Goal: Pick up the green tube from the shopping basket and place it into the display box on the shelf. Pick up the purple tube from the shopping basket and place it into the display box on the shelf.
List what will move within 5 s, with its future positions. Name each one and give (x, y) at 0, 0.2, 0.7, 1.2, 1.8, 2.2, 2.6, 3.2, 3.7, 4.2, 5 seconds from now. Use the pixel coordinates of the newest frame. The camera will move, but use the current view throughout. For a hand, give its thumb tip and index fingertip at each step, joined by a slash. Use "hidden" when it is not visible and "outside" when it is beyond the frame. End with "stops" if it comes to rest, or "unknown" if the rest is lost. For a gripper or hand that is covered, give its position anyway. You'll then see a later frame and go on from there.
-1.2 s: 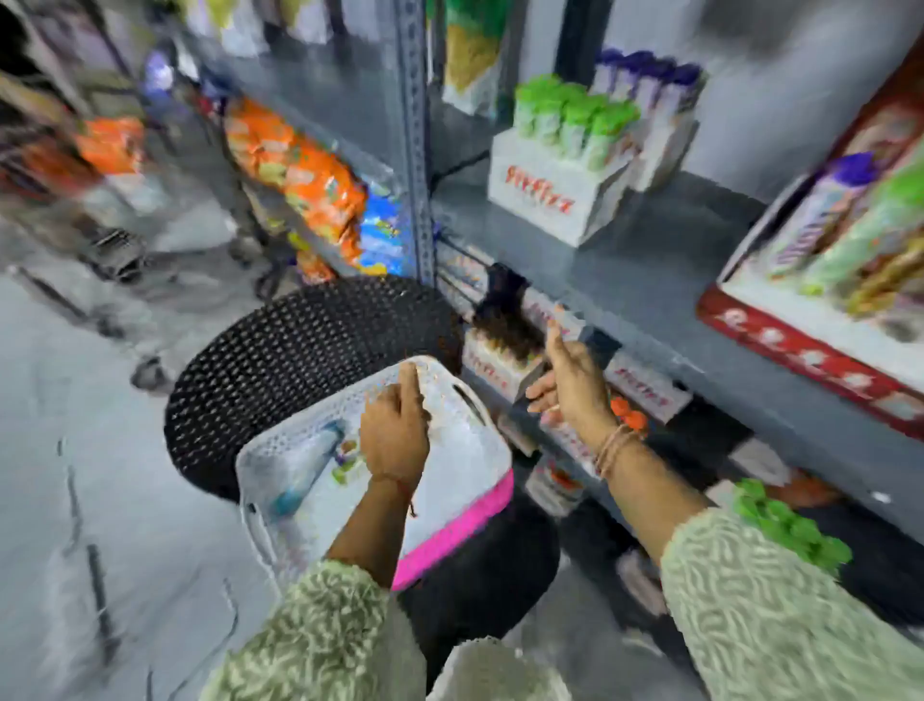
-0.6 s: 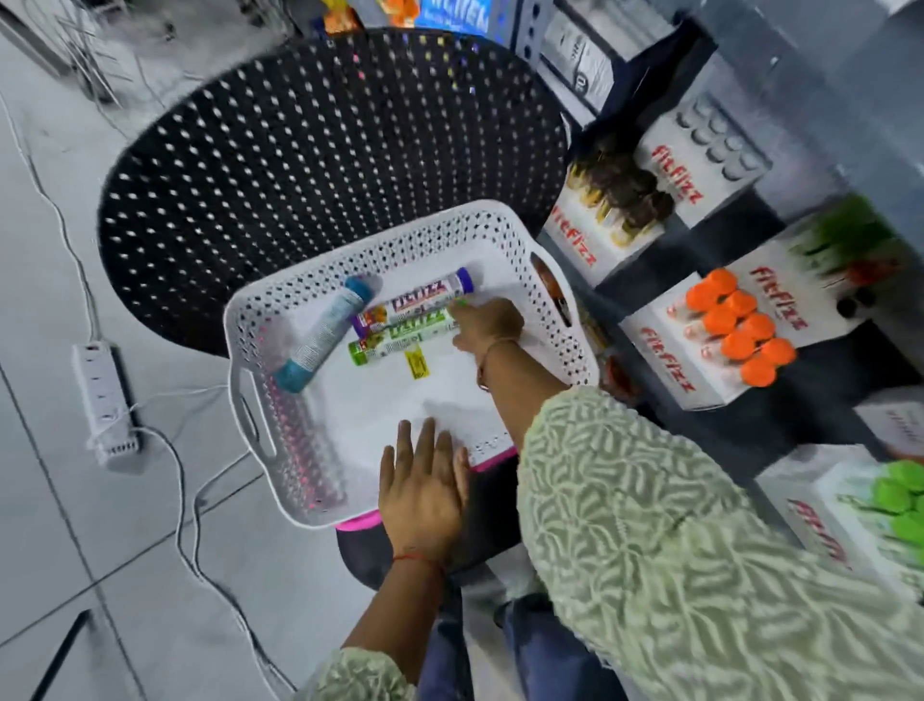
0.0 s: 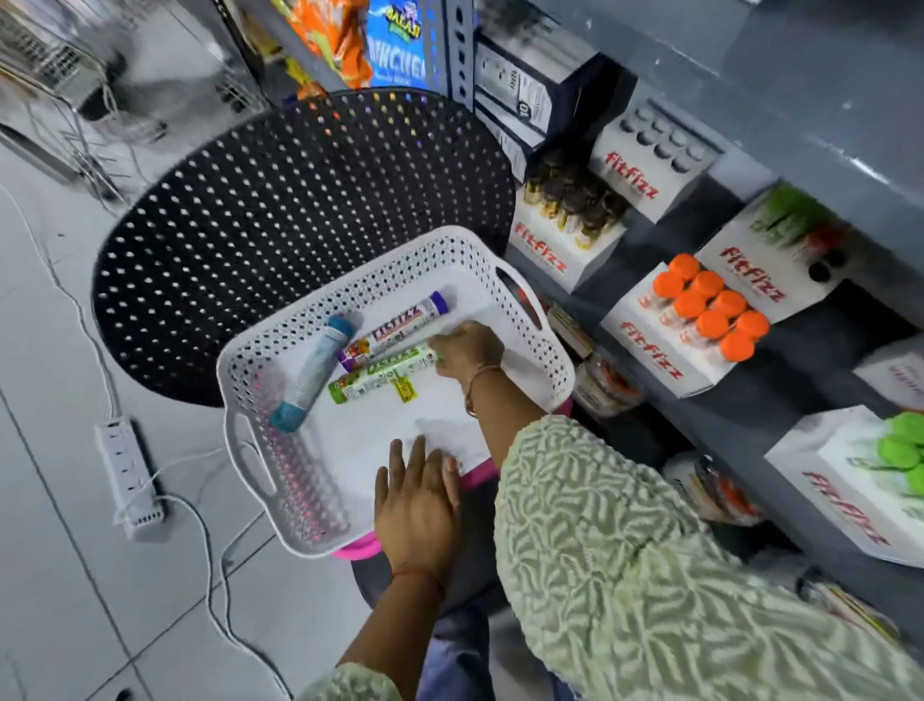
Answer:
green Fitfizz tube: (387, 371) (393, 377) outside hidden hidden hidden hidden hidden hidden hidden hidden
purple Fitfizz tube: (393, 331) (393, 331) (393, 331) (393, 331) (393, 331) (393, 331) (393, 331) (393, 351) outside hidden hidden
left hand: (443, 452)/(442, 468) (443, 462)/(439, 469) (741, 458)/(659, 416) outside outside outside (526, 397)/(488, 366) (403, 448)/(376, 423) (724, 363)/(664, 325) outside outside
right hand: (427, 340)/(437, 345) (428, 339)/(448, 346) outside unknown

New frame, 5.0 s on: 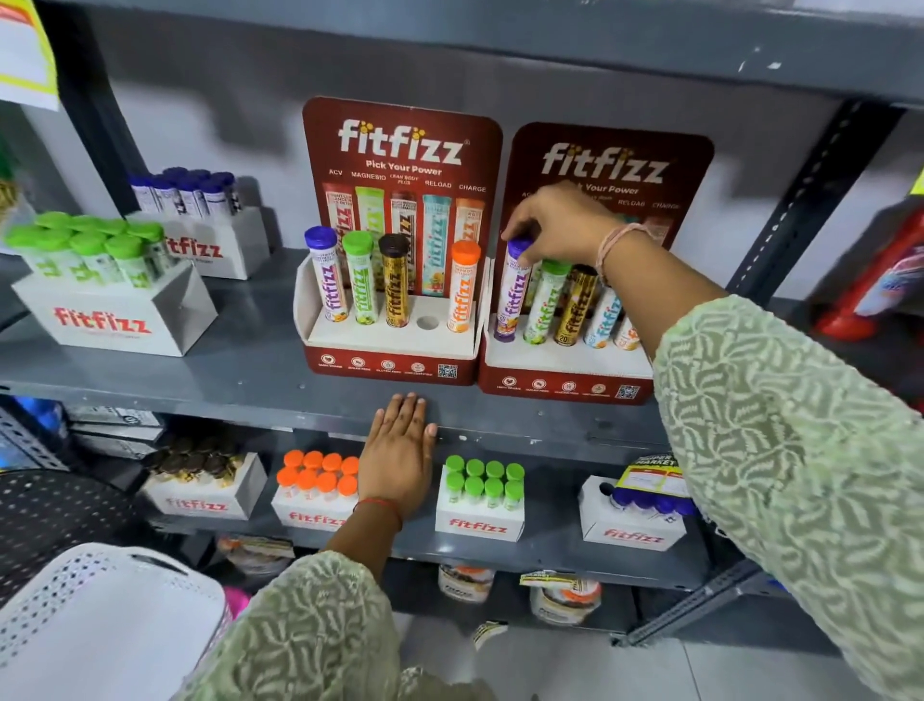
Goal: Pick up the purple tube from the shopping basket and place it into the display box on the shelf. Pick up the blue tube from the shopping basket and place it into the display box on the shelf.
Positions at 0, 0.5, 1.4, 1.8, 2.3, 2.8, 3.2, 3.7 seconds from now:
blue Fitfizz tube: outside outside outside outside (160, 402) (386, 271) (416, 272) (422, 276)
left hand: (431, 426)/(417, 393) (430, 418)/(418, 390) outside outside (164, 535)/(166, 543) (363, 399)/(355, 397) (367, 408)/(363, 389) (370, 407)/(361, 382)
right hand: (521, 262)/(506, 233) (531, 273)/(514, 250) (9, 696)/outside outside (223, 415)/(215, 391) (363, 203)/(380, 192) (420, 239)/(406, 224) (408, 253)/(421, 231)

